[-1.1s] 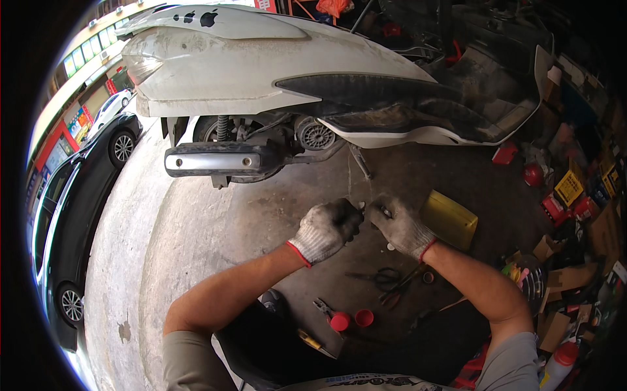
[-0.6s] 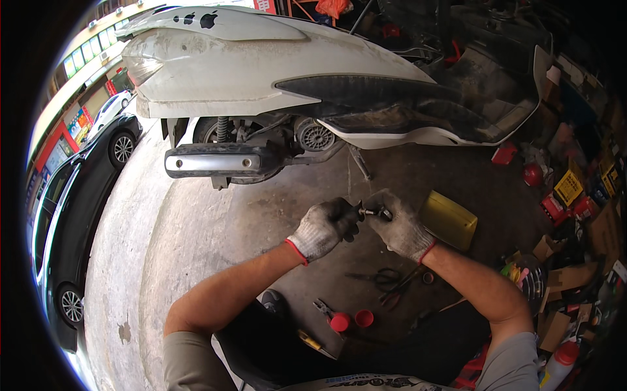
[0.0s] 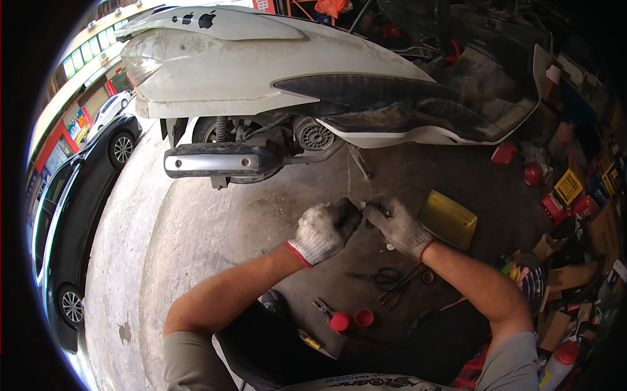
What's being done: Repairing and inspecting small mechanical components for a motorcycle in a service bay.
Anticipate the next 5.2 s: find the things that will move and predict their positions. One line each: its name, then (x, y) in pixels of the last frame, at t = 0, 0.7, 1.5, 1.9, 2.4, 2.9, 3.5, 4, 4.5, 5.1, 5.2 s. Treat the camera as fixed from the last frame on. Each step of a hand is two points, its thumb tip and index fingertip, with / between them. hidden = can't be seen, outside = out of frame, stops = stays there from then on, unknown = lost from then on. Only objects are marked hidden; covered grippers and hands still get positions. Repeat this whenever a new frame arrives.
left hand: (357, 217)/(351, 216) (350, 213)/(351, 203) (356, 209)/(357, 208) stops

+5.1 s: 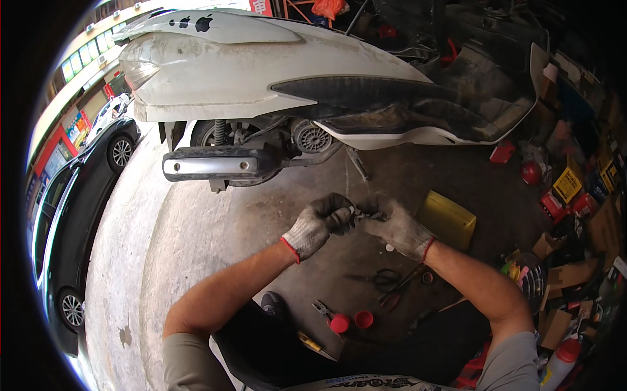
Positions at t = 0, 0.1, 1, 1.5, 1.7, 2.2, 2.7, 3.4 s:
small dark piece of sandpaper: (372, 215) (367, 226) (382, 221) (373, 222) (372, 224) (372, 208) (370, 213) (381, 229)
right hand: (364, 219)/(362, 212) (362, 224)/(359, 217) (374, 202)/(364, 211) (371, 202)/(362, 211) (367, 208)/(362, 216) (366, 216)/(362, 216) (367, 213)/(360, 215) (369, 208)/(362, 217)

